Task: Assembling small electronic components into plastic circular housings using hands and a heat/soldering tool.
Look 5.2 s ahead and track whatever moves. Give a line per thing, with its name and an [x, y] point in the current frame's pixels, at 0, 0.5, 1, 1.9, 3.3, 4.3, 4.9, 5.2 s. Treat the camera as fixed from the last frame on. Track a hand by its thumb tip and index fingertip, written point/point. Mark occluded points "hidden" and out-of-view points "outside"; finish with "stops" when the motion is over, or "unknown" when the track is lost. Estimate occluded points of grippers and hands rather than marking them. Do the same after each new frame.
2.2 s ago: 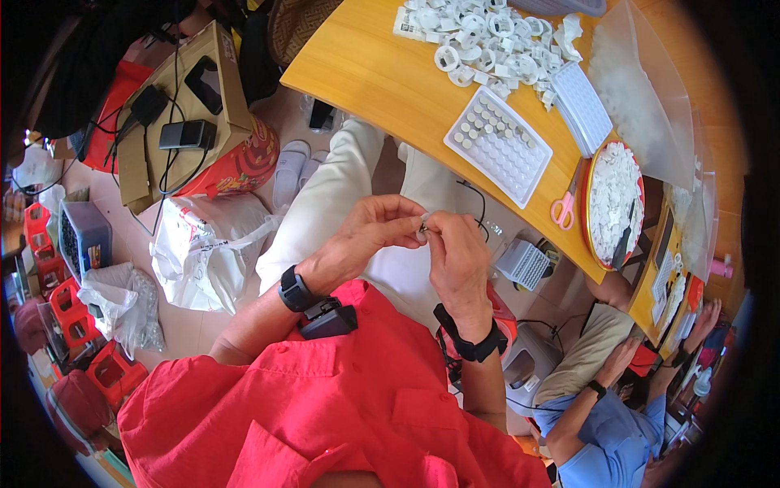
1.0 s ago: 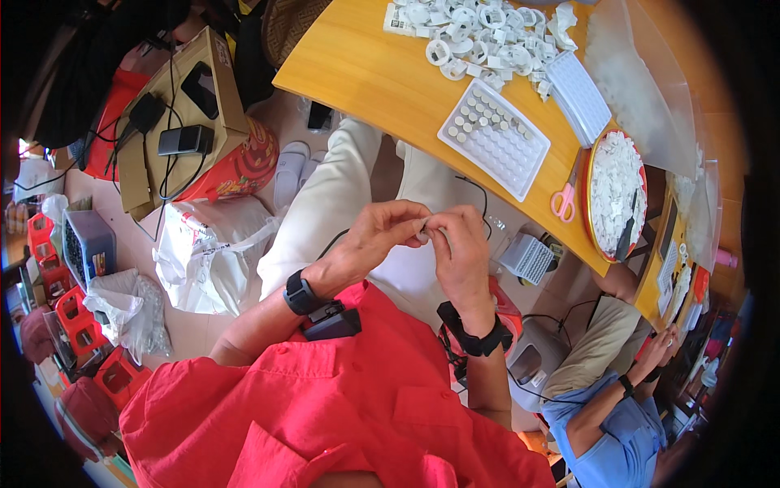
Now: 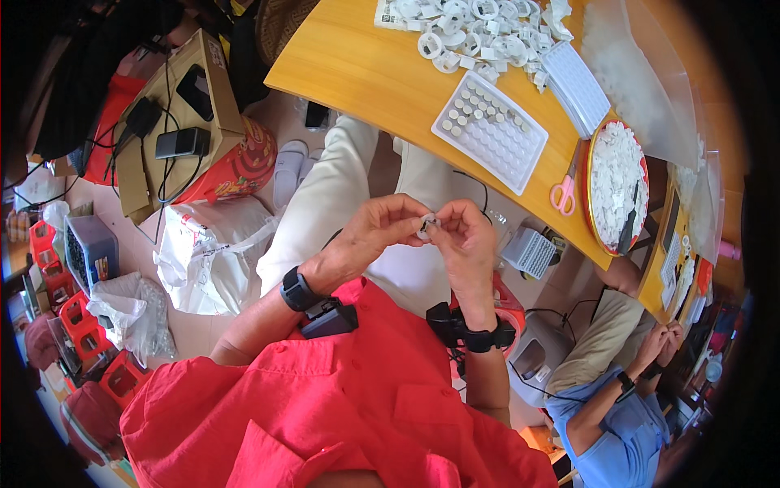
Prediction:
white round plastic housing: [427, 226] [428, 222] [432, 229] [436, 228] [430, 230] [421, 217] [388, 202] [390, 203]
left hand: [421, 223]/[431, 219] [416, 212]/[429, 210] [424, 226]/[435, 221] [424, 225]/[436, 218] [422, 225]/[427, 223] [407, 211]/[417, 207] [372, 194]/[385, 189] [374, 195]/[385, 190]
right hand: [426, 227]/[436, 218] [444, 223]/[449, 210] [433, 231]/[442, 215] [431, 231]/[445, 214] [427, 236]/[439, 219] [412, 242]/[431, 220] [633, 228]/[636, 222] [613, 224]/[621, 215]

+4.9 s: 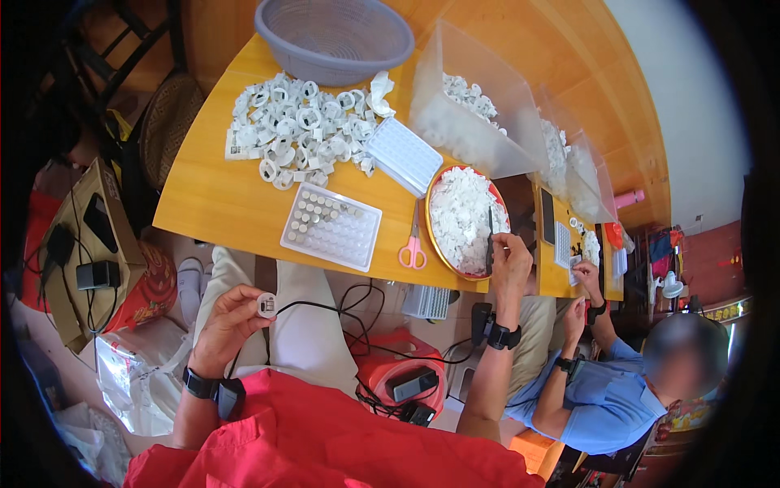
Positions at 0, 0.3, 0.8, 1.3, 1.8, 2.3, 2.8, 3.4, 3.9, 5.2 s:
white round plastic housing: [267, 306] [269, 306] [271, 311] [273, 314] [289, 326] [287, 328] [283, 326] [278, 322] [295, 330] [294, 328]
small white plastic cover: hidden hidden hidden [461, 252] [334, 301] [326, 301] [323, 302] [313, 309] [297, 326] [293, 324]
left hand: [253, 303]/[262, 296] [254, 303]/[262, 297] [256, 306]/[264, 302] [259, 309]/[267, 302] [274, 319]/[290, 310] [277, 322]/[298, 313] [272, 321]/[292, 312] [267, 317]/[287, 306] [282, 319]/[297, 313] [293, 327]/[303, 318]
right hand: [497, 246]/[498, 239] [478, 250]/[483, 239] [467, 251]/[485, 226] [455, 253]/[481, 225] [335, 310]/[347, 278] [338, 294]/[325, 285] [331, 294]/[320, 290] [323, 308]/[315, 304] [308, 327]/[302, 318] [302, 328]/[300, 321]

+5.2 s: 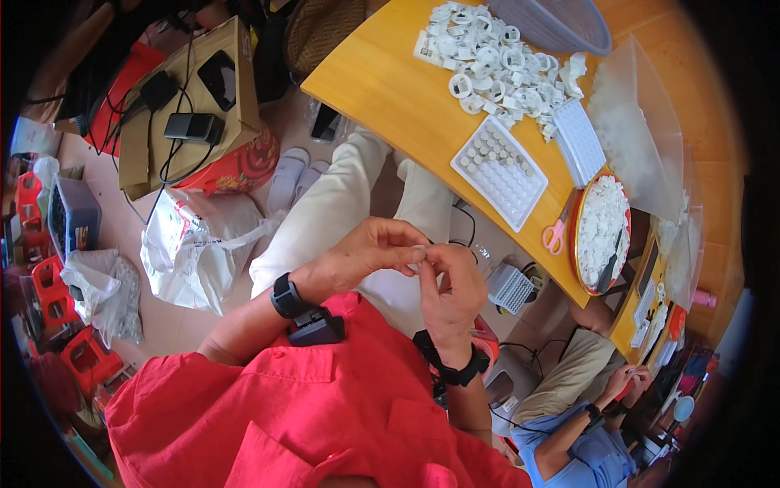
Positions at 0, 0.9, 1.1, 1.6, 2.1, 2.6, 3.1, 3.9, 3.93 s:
white round plastic housing: [418, 257] [412, 235] [407, 232] [414, 227] [667, 189] hidden hidden hidden hidden
white round plastic housing: hidden hidden hidden hidden hidden hidden [462, 223] [417, 238] [414, 238]
left hand: [419, 255]/[431, 250] [410, 239]/[416, 234] [407, 235]/[413, 230] [411, 229]/[416, 228] [413, 225]/[427, 208] [400, 229]/[409, 225] [413, 214]/[432, 215] [413, 239]/[427, 230] [409, 236]/[422, 227]
right hand: [426, 260]/[432, 252] [412, 242]/[418, 238] [412, 239]/[418, 236] [411, 233]/[422, 232] [672, 200]/[674, 197] [546, 138]/[554, 140] [496, 244]/[490, 220] [438, 262]/[435, 236] [435, 262]/[433, 235]

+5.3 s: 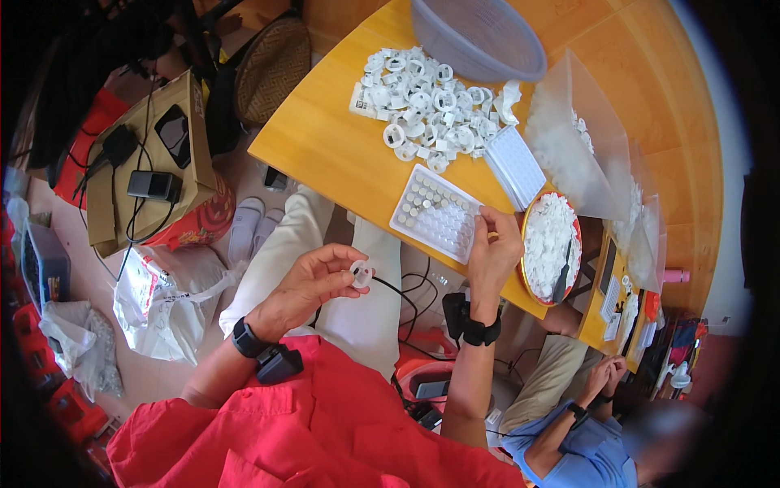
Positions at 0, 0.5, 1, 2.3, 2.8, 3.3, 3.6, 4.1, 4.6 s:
white round plastic housing: [361, 273] [360, 274] [401, 259] [396, 275] [388, 267] stops
silver button battery: hidden hidden [469, 205] [396, 277] hidden hidden hidden hidden hidden
silver button battery: hidden hidden hidden hidden hidden [448, 197] [459, 200] [393, 270] [384, 270]
left hand: [353, 277]/[363, 261] [352, 280]/[362, 260] [399, 265]/[406, 248] [386, 282]/[399, 268] [375, 263]/[389, 252] [366, 255]/[383, 247] [367, 256]/[384, 247] [373, 261]/[386, 251] [375, 267]/[385, 255]
right hand: [482, 220]/[484, 212] [468, 210]/[474, 205] [471, 207]/[477, 202] [401, 285]/[401, 283] [405, 282]/[407, 268] [454, 201]/[458, 196] [462, 206]/[464, 202] [401, 273]/[404, 268] [394, 274]/[396, 267]

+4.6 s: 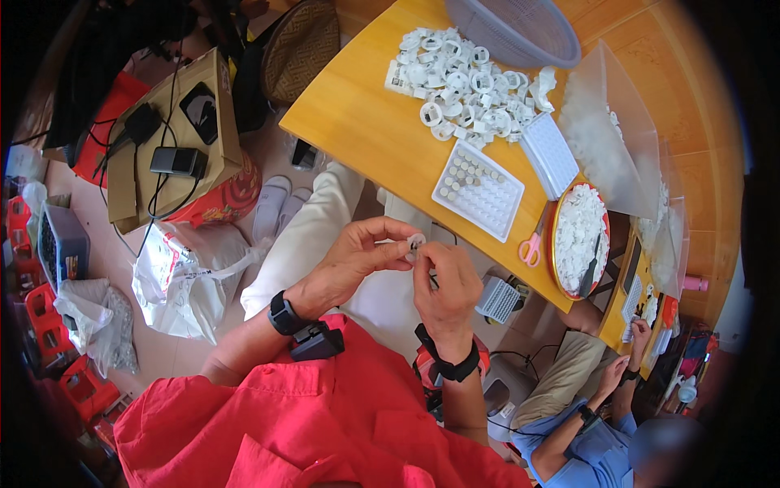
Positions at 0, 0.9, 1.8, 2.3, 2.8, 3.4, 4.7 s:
white round plastic housing: [414, 246] [409, 251] [419, 262] [418, 252] [417, 258] stops
left hand: [406, 247]/[417, 235] [402, 254]/[414, 243] [410, 263]/[420, 257] [405, 247]/[418, 240] [406, 257]/[415, 249] stops
right hand: [425, 255]/[428, 248] [412, 255]/[421, 249] [417, 265]/[426, 255] [467, 254]/[475, 239] [420, 266]/[423, 247] [419, 270]/[421, 254] [474, 268]/[485, 255]

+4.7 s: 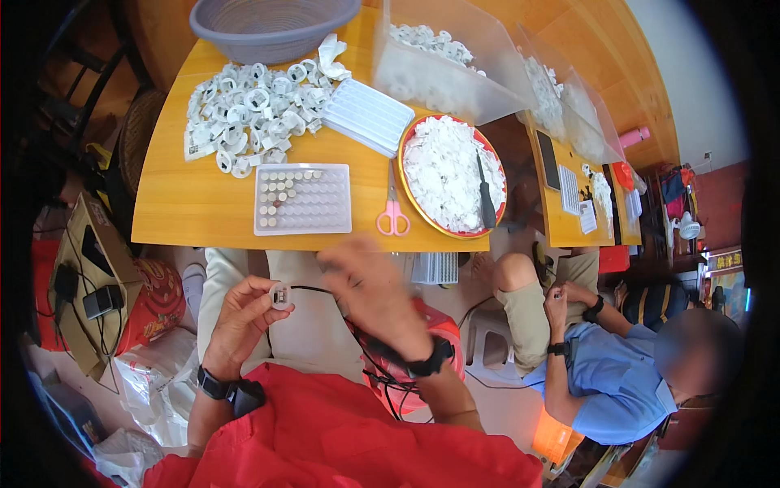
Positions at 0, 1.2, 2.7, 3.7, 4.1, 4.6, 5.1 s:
small white plastic cover: hidden [450, 193] [279, 311] [285, 309] [280, 294] [285, 296] [287, 300]
left hand: [268, 296]/[275, 287] [267, 302]/[275, 289] [266, 307]/[277, 293] [275, 306]/[287, 293] [276, 300]/[285, 288] [281, 296]/[286, 288] [286, 302]/[289, 292]
right hand: [334, 274]/[333, 257] [458, 194]/[442, 183] [289, 309]/[281, 301] [295, 305]/[292, 300] [291, 298]/[284, 294] [295, 296]/[296, 288] [290, 301]/[294, 296]

